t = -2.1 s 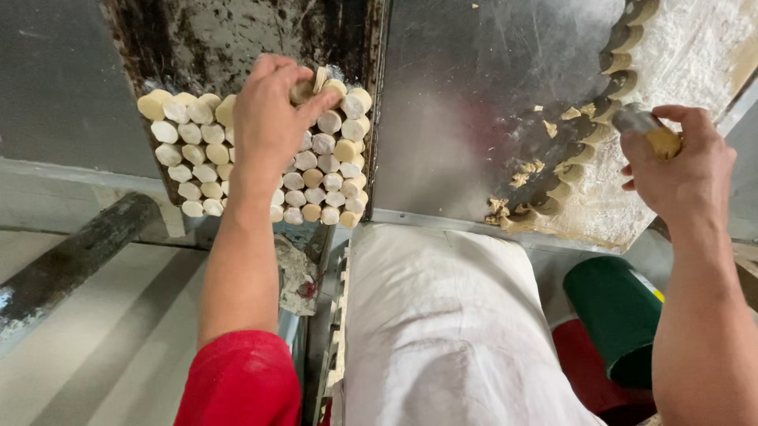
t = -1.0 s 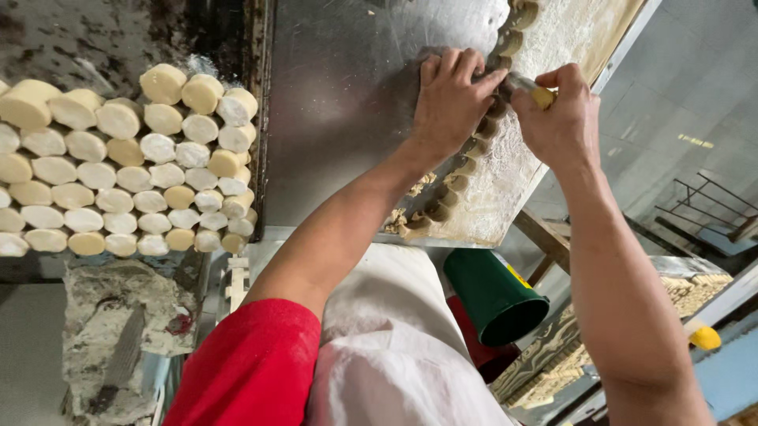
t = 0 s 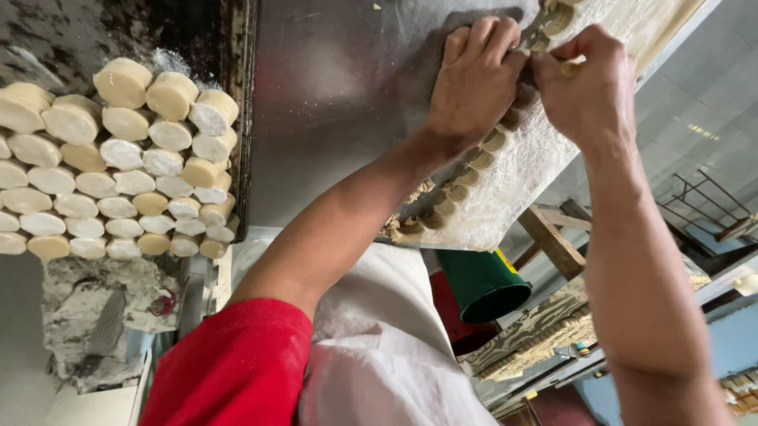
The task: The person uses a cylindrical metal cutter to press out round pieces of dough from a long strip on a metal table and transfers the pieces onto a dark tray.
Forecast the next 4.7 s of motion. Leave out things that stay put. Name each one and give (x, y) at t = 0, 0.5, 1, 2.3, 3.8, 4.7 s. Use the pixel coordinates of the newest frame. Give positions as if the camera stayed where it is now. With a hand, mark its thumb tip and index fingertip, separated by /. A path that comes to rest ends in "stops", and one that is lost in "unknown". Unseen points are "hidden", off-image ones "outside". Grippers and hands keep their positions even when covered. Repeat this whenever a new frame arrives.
cylindrical metal cutter with yellow grip: (557, 67) (588, 63) (560, 62) (401, 227) (320, 403) (363, 247)
stack of dough rounds: hidden hidden hidden (344, 210) (217, 189) (13, 21)
left hand: (512, 76)/(514, 59) (531, 59)/(560, 28) (512, 39)/(521, 26) (386, 177)/(447, 167) (157, 160)/(230, 143) (2, 46)/outside
right hand: (547, 59)/(561, 55) (581, 66)/(608, 56) (553, 63)/(563, 51) (407, 261)/(441, 245) (303, 411)/outside (362, 253)/(370, 232)

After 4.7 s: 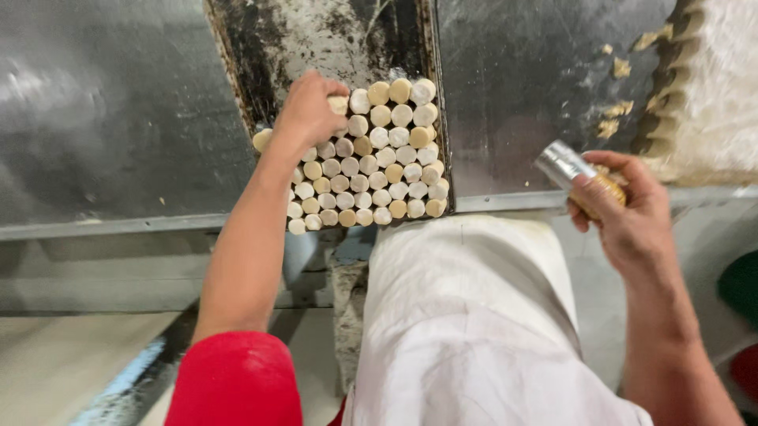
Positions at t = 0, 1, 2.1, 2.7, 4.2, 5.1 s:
cylindrical metal cutter with yellow grip: (580, 175) (637, 94) outside outside outside outside
left hand: (334, 119)/(341, 88) (380, 91)/(382, 72) outside outside outside outside
right hand: (580, 177)/(584, 160) (660, 96)/(651, 90) outside outside outside outside

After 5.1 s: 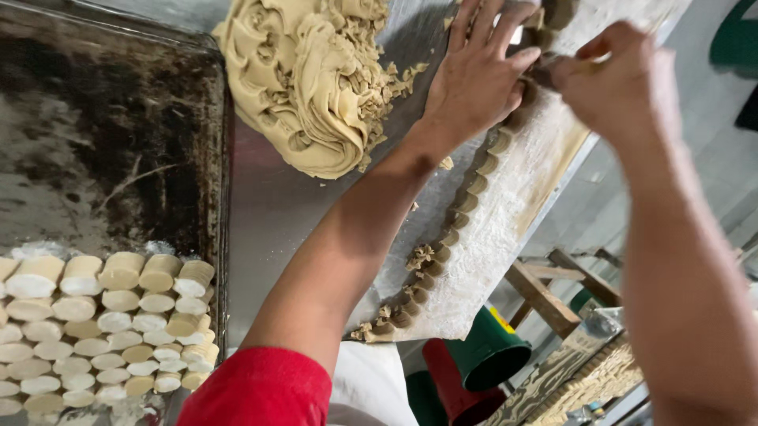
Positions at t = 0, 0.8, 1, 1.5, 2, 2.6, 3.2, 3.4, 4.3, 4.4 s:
cylindrical metal cutter with yellow grip: (554, 71) (441, 154) (349, 305) outside outside outside outside outside (413, 383) (411, 401)
stack of dough rounds: hidden hidden hidden (242, 406) outside outside (245, 413) (24, 418) outside outside
bunch of small dough scraps: hidden (393, 267) (370, 265) (353, 297) stops
left hand: (511, 85)/(533, 54) (405, 272)/(403, 248) (347, 288)/(363, 247) (286, 339)/(324, 347) (263, 376)/(303, 393) (243, 384)/(308, 384) (176, 389)/(275, 381) outside/(79, 364) outside (40, 217)/(47, 165)
right hand: (571, 64)/(589, 57) (458, 150)/(443, 140) (371, 309)/(364, 311) outside outside outside outside outside (439, 405)/(434, 385) (441, 420)/(448, 399)

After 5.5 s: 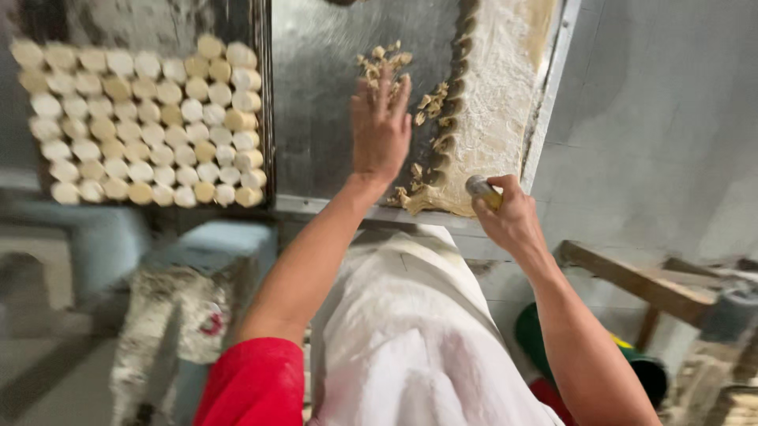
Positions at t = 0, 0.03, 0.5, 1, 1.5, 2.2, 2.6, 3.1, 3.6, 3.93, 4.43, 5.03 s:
cylindrical metal cutter with yellow grip: (484, 192) (483, 194) (469, 189) (468, 200) (484, 173) (486, 158) (472, 157) (438, 185) (411, 83) (492, 57) (433, 122) (393, 166)
stack of dough rounds: hidden hidden hidden hidden hidden hidden hidden hidden (364, 109) (365, 79) (207, 81) (154, 73)
bunch of small dough scraps: (384, 69) (386, 75) (388, 93) stops
left hand: (409, 121)/(409, 95) (418, 134)/(418, 113) (446, 199)/(439, 191) (452, 198)/(454, 169) (450, 184)/(458, 167) (461, 167)/(468, 152) (452, 166)/(454, 160) (428, 155)/(430, 123) (378, 90)/(411, 94) (346, 51)/(383, 48) (203, 91)/(209, 59) (153, 86)/(153, 46)
right hand: (478, 200)/(492, 183) (477, 200)/(491, 185) (460, 188)/(479, 183) (459, 200)/(466, 185) (474, 177)/(494, 168) (482, 156)/(500, 148) (468, 145)/(482, 147) (432, 187)/(433, 170) (414, 122)/(446, 49) (523, 49)/(509, 48) (396, 229)/(389, 219) (378, 166)/(379, 167)

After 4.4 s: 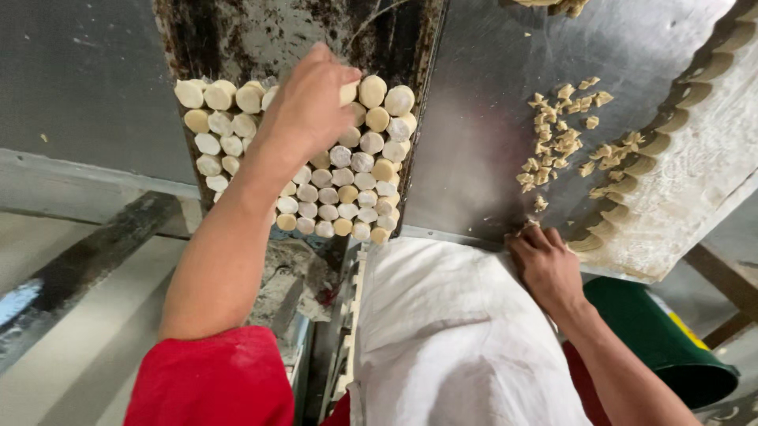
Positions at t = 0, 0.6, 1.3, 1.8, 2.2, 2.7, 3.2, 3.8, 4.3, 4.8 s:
cylindrical metal cutter with yellow grip: (629, 214) (539, 206) (511, 148) (571, 163) (617, 175) (670, 189) (661, 184) (692, 179) (668, 165) (711, 155)
stack of dough rounds: (348, 92) (295, 83) (302, 69) hidden hidden hidden hidden hidden hidden hidden
left hand: (344, 106)/(351, 64) (293, 100)/(293, 49) (303, 65)/(306, 79) (462, 131)/(456, 107) (526, 190)/(527, 176) (607, 180)/(627, 159) (616, 183)/(627, 167) (643, 171)/(662, 156) (623, 163)/(626, 153) (657, 156)/(676, 135)
right hand: (515, 251)/(509, 236) (521, 204)/(520, 200) (476, 123)/(503, 145) (546, 123)/(573, 136) (637, 196)/(663, 208) (668, 191)/(694, 184) (655, 175)/(676, 173) (687, 181)/(717, 172) (665, 163)/(678, 159) (703, 156)/(734, 149)

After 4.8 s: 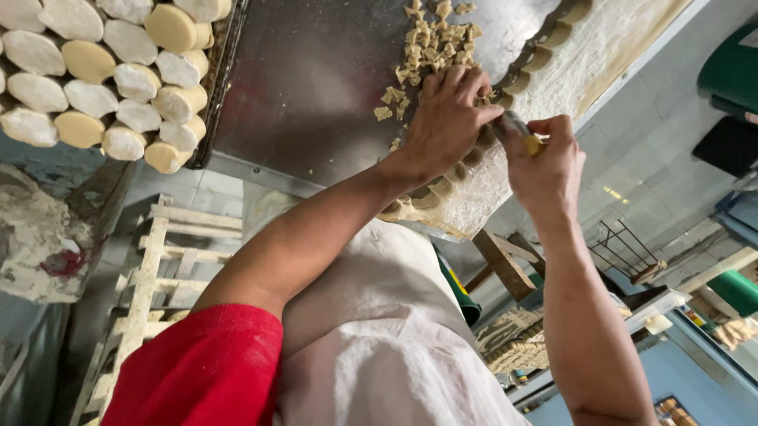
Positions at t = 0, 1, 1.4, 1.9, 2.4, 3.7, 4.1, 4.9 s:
cylindrical metal cutter with yellow grip: (519, 134) (432, 214) (484, 178) (438, 190) (466, 201) (551, 106) (530, 100) (545, 73)
stack of dough rounds: hidden (345, 166) outside outside outside hidden hidden hidden
left hand: (481, 128)/(497, 112) (379, 130)/(418, 132) outside outside outside (492, 93)/(528, 81) (496, 88)/(499, 86) (502, 85)/(501, 81)
right hand: (515, 133)/(532, 131) (413, 232)/(465, 198) (496, 192)/(546, 168) (420, 204)/(441, 206) (456, 196)/(481, 184) (546, 108)/(559, 106) (526, 92)/(538, 88) (553, 58)/(558, 65)

